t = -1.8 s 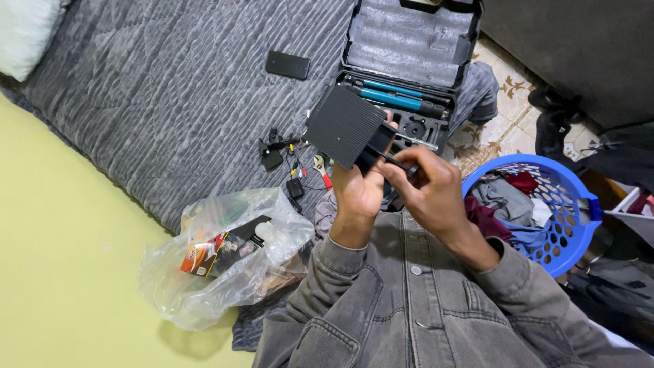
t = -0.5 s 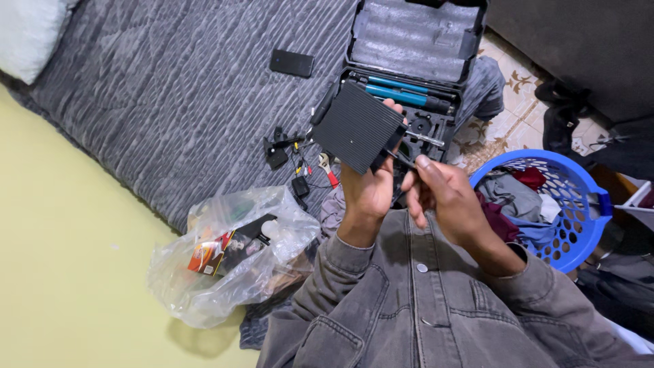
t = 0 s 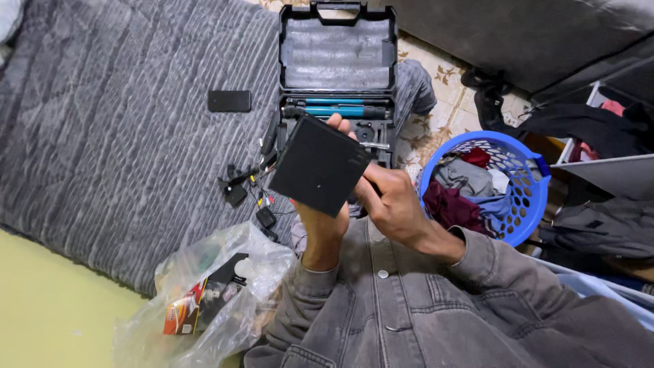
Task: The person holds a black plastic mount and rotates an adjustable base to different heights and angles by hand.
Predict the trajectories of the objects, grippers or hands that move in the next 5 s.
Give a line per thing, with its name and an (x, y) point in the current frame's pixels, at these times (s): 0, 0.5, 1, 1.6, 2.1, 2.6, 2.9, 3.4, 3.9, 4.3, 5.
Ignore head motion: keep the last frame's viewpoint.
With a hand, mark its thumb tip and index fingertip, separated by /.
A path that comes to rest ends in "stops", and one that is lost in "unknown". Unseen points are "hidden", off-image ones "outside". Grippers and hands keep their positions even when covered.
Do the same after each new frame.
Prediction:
black plastic scissor-lift mount: (320, 167) (326, 176) (329, 164) (318, 161) (278, 141) (275, 143) (276, 148) (273, 136) (278, 143) (277, 147) (309, 146)
left hand: (343, 158)/(327, 125) (316, 163)/(333, 127) (352, 158)/(336, 118) (320, 148)/(333, 119) (280, 139)/(296, 111) (277, 138)/(296, 110) (281, 135)/(293, 108) (274, 136)/(292, 109) (281, 137)/(296, 111) (285, 134)/(295, 107) (321, 148)/(319, 123)
right hand: (355, 178)/(349, 178) (362, 181)/(366, 188) (364, 173)/(363, 183) (353, 172)/(361, 183) (328, 163)/(343, 163) (323, 157)/(324, 160) (329, 155)/(332, 172) (321, 161)/(333, 157) (318, 159)/(320, 161) (325, 154)/(326, 174) (343, 164)/(346, 164)

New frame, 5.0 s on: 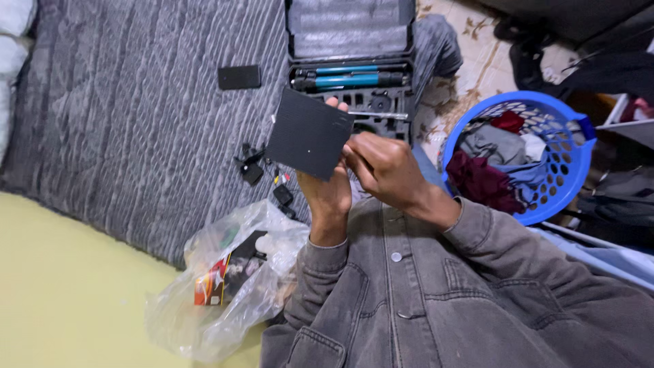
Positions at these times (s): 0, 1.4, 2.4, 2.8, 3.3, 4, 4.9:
black plastic scissor-lift mount: (311, 134) (323, 120) (336, 123) (320, 132) (321, 130) (344, 127) (320, 124)
black threaded adjustment rod with knob: hidden (356, 163) (370, 168) (373, 164) (376, 158) (391, 155) (396, 149)
left hand: (322, 136)/(320, 108) (326, 142)/(322, 128) (327, 143)/(330, 131) (309, 146)/(319, 131) (326, 138)/(332, 118) (348, 138)/(362, 119) (320, 135)/(335, 111)
right hand: (345, 151)/(349, 151) (360, 169)/(368, 158) (385, 163)/(376, 166) (373, 168)/(375, 178) (395, 162)/(394, 171) (406, 155)/(412, 171) (423, 146)/(426, 162)

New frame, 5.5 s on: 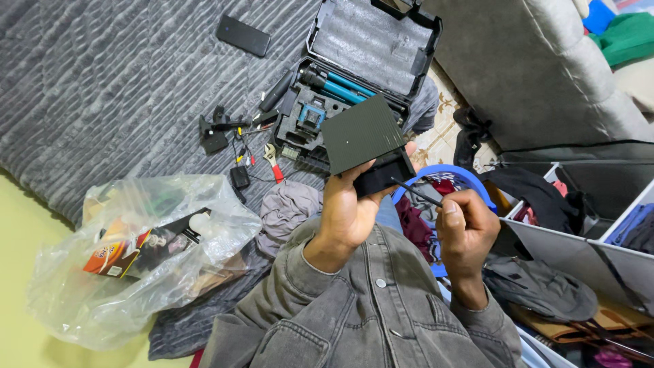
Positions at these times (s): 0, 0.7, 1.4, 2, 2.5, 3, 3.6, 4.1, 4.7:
black plastic scissor-lift mount: (367, 143) (364, 144) (357, 205) (341, 192) (337, 197) (343, 205) (346, 210) (356, 214) (362, 200)
black threaded adjustment rod with knob: (420, 194) (414, 197) (442, 195) (428, 206) (425, 213) (428, 209) (411, 219) stops
left hand: (367, 157)/(383, 137) (363, 160)/(385, 139) (347, 199)/(351, 158) (336, 185)/(344, 163) (328, 184)/(344, 168) (342, 184)/(354, 172) (359, 186)/(361, 178) (374, 191)/(373, 185) (362, 199)/(370, 187)
right hand: (451, 200)/(444, 210) (444, 203)/(441, 200) (472, 200)/(474, 192) (466, 208)/(452, 207) (457, 211)/(445, 214) (449, 198)/(443, 202) (422, 229)/(431, 228) (420, 232)/(423, 240) (414, 233)/(418, 227)

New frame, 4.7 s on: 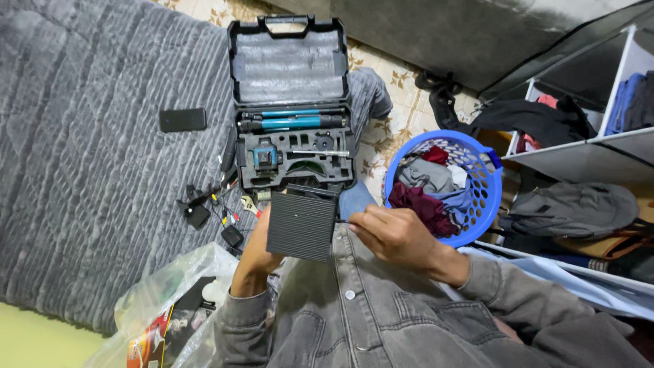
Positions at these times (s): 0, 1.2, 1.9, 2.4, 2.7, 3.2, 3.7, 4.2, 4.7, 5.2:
black plastic scissor-lift mount: (302, 223) (293, 225) (298, 215) (298, 216) (299, 217) (301, 223) (291, 213) (297, 230) (317, 243) (303, 214)
black threaded adjustment rod with knob: (345, 222) (334, 228) (340, 210) (344, 208) (347, 206) (347, 208) (348, 209) (341, 220) (345, 215) (349, 210)
left hand: (301, 221)/(305, 208) (273, 218)/(290, 201) (292, 215)/(300, 207) (294, 218)/(301, 211) (289, 216)/(299, 213) (311, 209)/(308, 190) (284, 212)/(302, 202) (303, 233)/(305, 217) (322, 221)/(319, 203) (310, 218)/(322, 209)
right hand: (352, 232)/(354, 225) (341, 239)/(349, 232) (345, 212)/(348, 203) (349, 216)/(350, 201) (353, 214)/(353, 199) (354, 215)/(354, 203) (355, 216)/(363, 210) (354, 236)/(362, 223) (360, 225)/(372, 242) (357, 220)/(363, 209)

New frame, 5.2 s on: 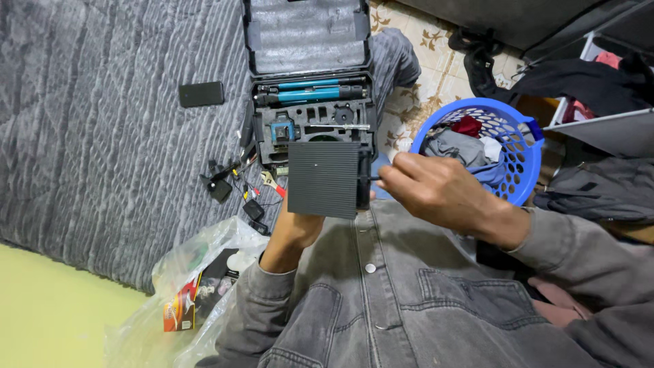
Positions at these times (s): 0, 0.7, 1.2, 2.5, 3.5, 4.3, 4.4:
black plastic scissor-lift mount: (327, 180) (366, 200) (359, 208) (351, 193) (326, 188) (338, 191) (340, 191)
black threaded adjustment rod with knob: (375, 178) hidden hidden hidden (365, 199) stops
left hand: (334, 185)/(348, 176) (355, 200)/(347, 166) (347, 206)/(336, 168) (346, 183)/(339, 169) (311, 184)/(346, 174) (330, 183)/(362, 170) (331, 182)/(366, 172)
right hand: (383, 188)/(390, 178) (387, 191)/(389, 195) (387, 209)/(399, 209) (389, 172)/(393, 192) (370, 219)/(374, 194) (377, 202)/(393, 201) (375, 203)/(391, 201)

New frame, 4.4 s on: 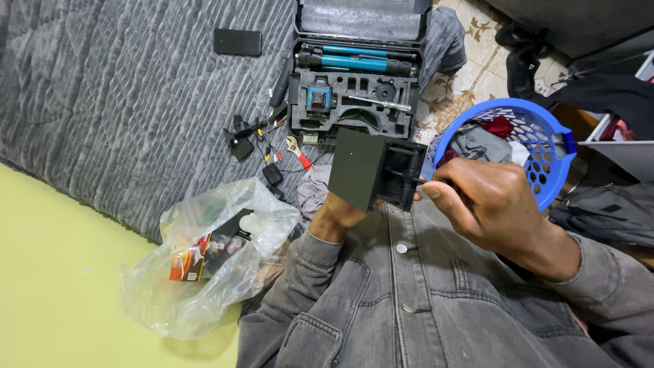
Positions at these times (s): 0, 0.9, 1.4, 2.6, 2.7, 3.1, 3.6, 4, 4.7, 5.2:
black plastic scissor-lift mount: (375, 171) (407, 117) (406, 132) (368, 173) (364, 176) (355, 174) (355, 176) (356, 176) (361, 172) (364, 149)
left hand: (369, 160)/(405, 154) (362, 143)/(394, 127) (359, 164)/(373, 127) (350, 200)/(354, 170) (348, 199)/(354, 171) (344, 197)/(349, 174) (349, 196)/(350, 175) (350, 199)/(357, 175) (353, 205)/(362, 177) (351, 174)/(349, 156)
right hand: (425, 188)/(439, 189) (453, 131)/(415, 126) (449, 133)/(408, 134) (397, 155)/(373, 170) (392, 155)/(367, 173) (384, 150)/(360, 175) (383, 157)/(371, 182) (384, 155)/(366, 177) (385, 149)/(368, 172) (386, 159)/(377, 149)

